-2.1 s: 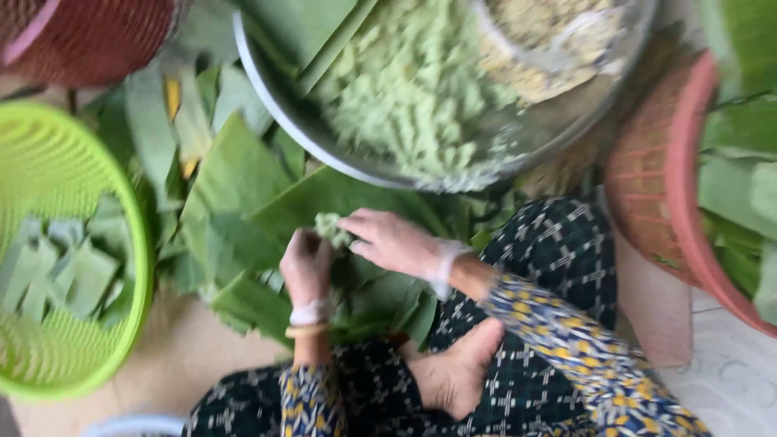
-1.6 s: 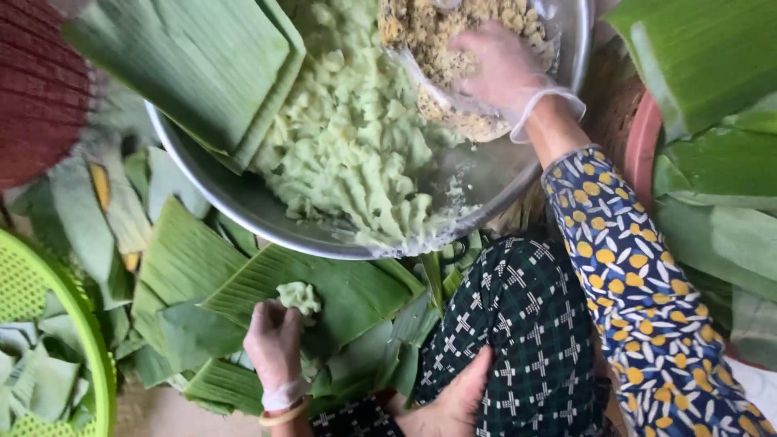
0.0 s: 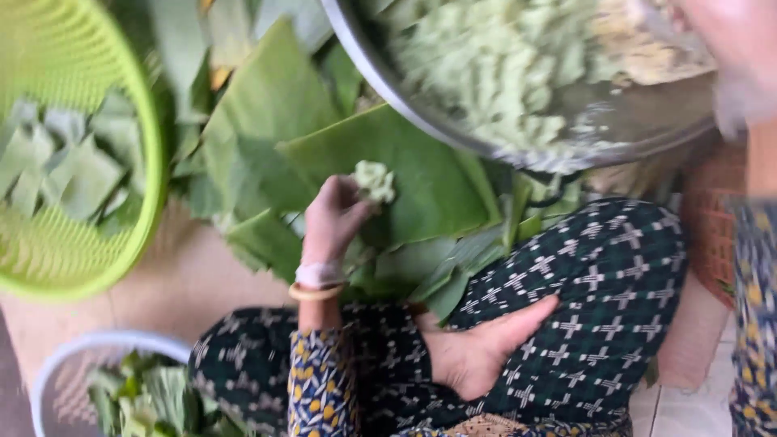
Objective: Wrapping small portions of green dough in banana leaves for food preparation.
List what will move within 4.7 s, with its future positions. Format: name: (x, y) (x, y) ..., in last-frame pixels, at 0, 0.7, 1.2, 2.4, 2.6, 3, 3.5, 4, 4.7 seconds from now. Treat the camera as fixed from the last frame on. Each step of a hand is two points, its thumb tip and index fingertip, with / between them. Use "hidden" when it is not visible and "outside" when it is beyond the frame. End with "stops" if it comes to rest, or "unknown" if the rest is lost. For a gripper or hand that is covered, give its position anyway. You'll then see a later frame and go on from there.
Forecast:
small portion of green dough: (374, 181) (359, 191) (363, 193) (358, 186) (355, 192) hidden hidden hidden (349, 217)
left hand: (372, 208)/(358, 196) (361, 203)/(353, 190) (363, 201)/(357, 196) (357, 204)/(355, 196) (310, 213)/(313, 195) (290, 224)/(284, 202) (294, 243)/(288, 219) (308, 236)/(295, 205) (301, 238)/(288, 208)

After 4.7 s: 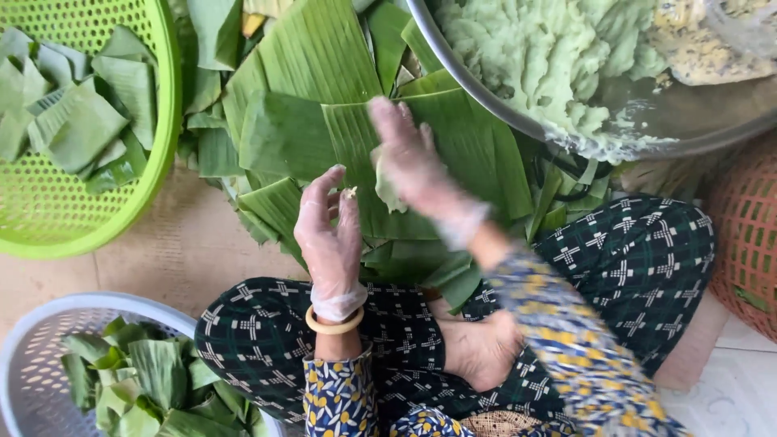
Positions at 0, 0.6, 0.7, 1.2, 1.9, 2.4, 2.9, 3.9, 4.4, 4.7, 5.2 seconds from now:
small portion of green dough: (388, 185) (390, 185) (388, 185) (430, 173) (412, 184) (442, 176) (447, 181) (418, 179) stops
left hand: (345, 198)/(338, 164) (362, 195)/(364, 178) (365, 196)/(368, 184) (357, 199)/(353, 187) (368, 193)/(370, 181) (444, 179)/(436, 135) (445, 183)/(438, 141) (405, 217)/(389, 213) (371, 213)/(361, 208) (360, 205)/(342, 177) (367, 198)/(344, 178)
right hand: (374, 152)/(374, 99) (386, 196)/(374, 146) (387, 192)/(372, 146) (339, 181)/(328, 136) (437, 177)/(428, 154) (456, 178)/(452, 172) (531, 165)/(541, 147) (442, 182)/(436, 166) (358, 183)/(356, 134) (443, 138)/(427, 96) (410, 227)/(414, 154)

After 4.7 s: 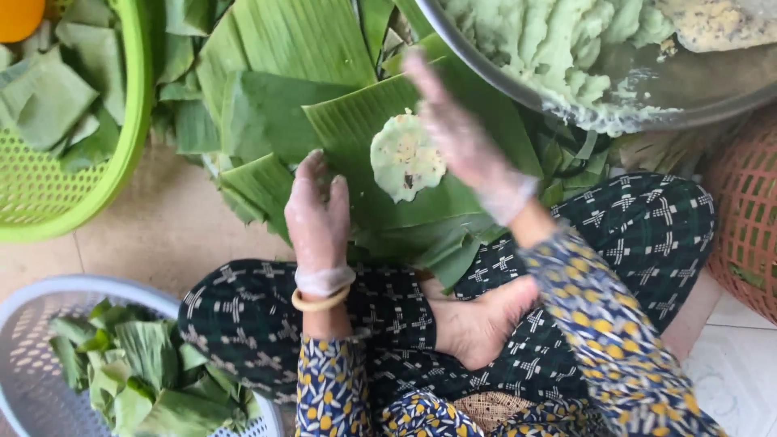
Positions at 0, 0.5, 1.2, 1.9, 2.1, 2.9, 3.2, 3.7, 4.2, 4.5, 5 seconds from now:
small portion of green dough: (407, 157) (407, 157) (403, 159) (388, 169) (411, 154) (411, 154) (411, 154) hidden hidden hidden hidden
banana leaf wrapper: (401, 148) (401, 148) (401, 148) (400, 149) (415, 145) (449, 146) (427, 143) (413, 144) (391, 149) (390, 150) (419, 160)
left hand: (340, 185)/(320, 155) (349, 178)/(325, 157) (351, 178)/(330, 160) (354, 186)/(338, 177) (382, 184)/(369, 179) (448, 129)/(420, 75) (399, 100)/(412, 85) (393, 114)/(386, 97) (376, 105)/(378, 92) (358, 138)/(349, 115) (404, 152)/(380, 148)
right hand: (423, 110)/(407, 62) (399, 207)/(399, 128) (435, 161)/(436, 160) (366, 152)/(365, 98) (434, 144)/(425, 99) (482, 136)/(490, 102) (460, 168)/(462, 131) (416, 183)/(421, 141) (368, 153)/(383, 102) (356, 148)/(370, 88) (578, 154)/(584, 144)

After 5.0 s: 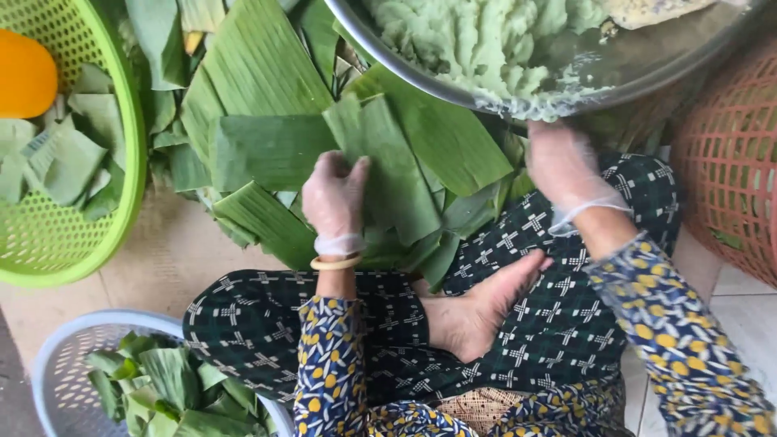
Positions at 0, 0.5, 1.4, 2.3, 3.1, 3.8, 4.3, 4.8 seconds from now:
banana leaf wrapper: (384, 168) (370, 196) (477, 304) (366, 178) (374, 185) (376, 183) (376, 172) (357, 157)
black scissors: (534, 131) (508, 143) (582, 288) (487, 130) stops
left hand: (365, 161)/(346, 162) (365, 174)/(353, 165) (487, 308)/(491, 295) (338, 154)/(334, 147) (345, 160)/(338, 155) (344, 164)/(333, 160) (335, 153)/(324, 141) (304, 137)/(300, 135)
right hand: (533, 144)/(537, 134) (532, 160)/(543, 143) (586, 351)/(595, 277) (353, 162)/(344, 118) (355, 181)/(339, 135) (370, 192)/(363, 144) (324, 285)/(312, 281) (312, 430)/(294, 417)

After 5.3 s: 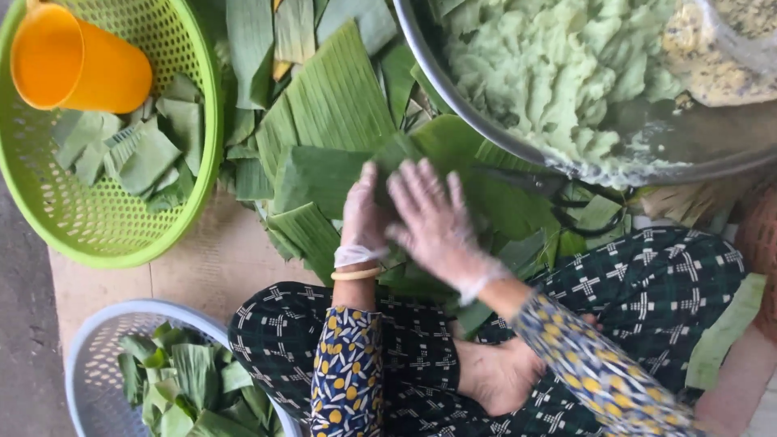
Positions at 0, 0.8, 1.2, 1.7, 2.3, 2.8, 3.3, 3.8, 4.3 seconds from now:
banana leaf wrapper: (407, 194) (393, 205) (138, 142) stops
dark green rectangular banana leaf: (316, 180) (316, 180) (316, 180) (404, 182) (468, 208) (479, 203) (479, 207) (590, 183) (651, 194)
ribbed banana leaf piece: (303, 239) (303, 239) (303, 239) (303, 239) (338, 241) (385, 197) (408, 249) hidden hidden
left hand: (369, 153)/(387, 161) (320, 220)/(336, 213) (62, 223)/(81, 214) (340, 165)/(349, 123) (312, 209)/(302, 205) (347, 142)/(346, 117) (372, 197)/(378, 177) (433, 204)/(426, 185) (428, 179)/(427, 176)
right hand: (388, 228)/(391, 176) (486, 243)/(479, 217) (452, 254)/(443, 236) (421, 211)/(412, 178) (497, 214)/(498, 197) (524, 212)/(521, 196) (530, 222)/(533, 196) (623, 221)/(628, 199) (699, 205)/(701, 173)

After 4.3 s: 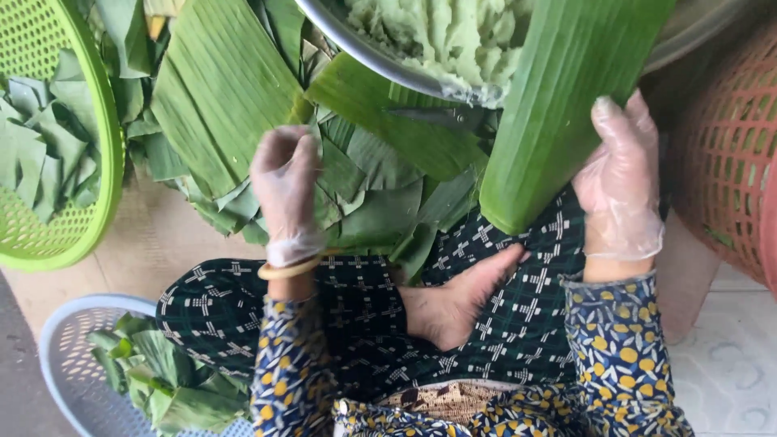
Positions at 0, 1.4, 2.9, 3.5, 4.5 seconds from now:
dark green rectangular banana leaf: (571, 103) (292, 201) hidden hidden hidden
broad dark banana leaf piece: hidden hidden (369, 136) (332, 163) (99, 141)
left hand: (314, 141)/(311, 137) (293, 178)/(299, 175) (351, 149)/(325, 96) (258, 201)/(253, 182) outside
right hand: (599, 110)/(601, 70) (363, 160)/(385, 135) (418, 35)/(413, 24) (473, 119)/(466, 103) (389, 212)/(360, 173)

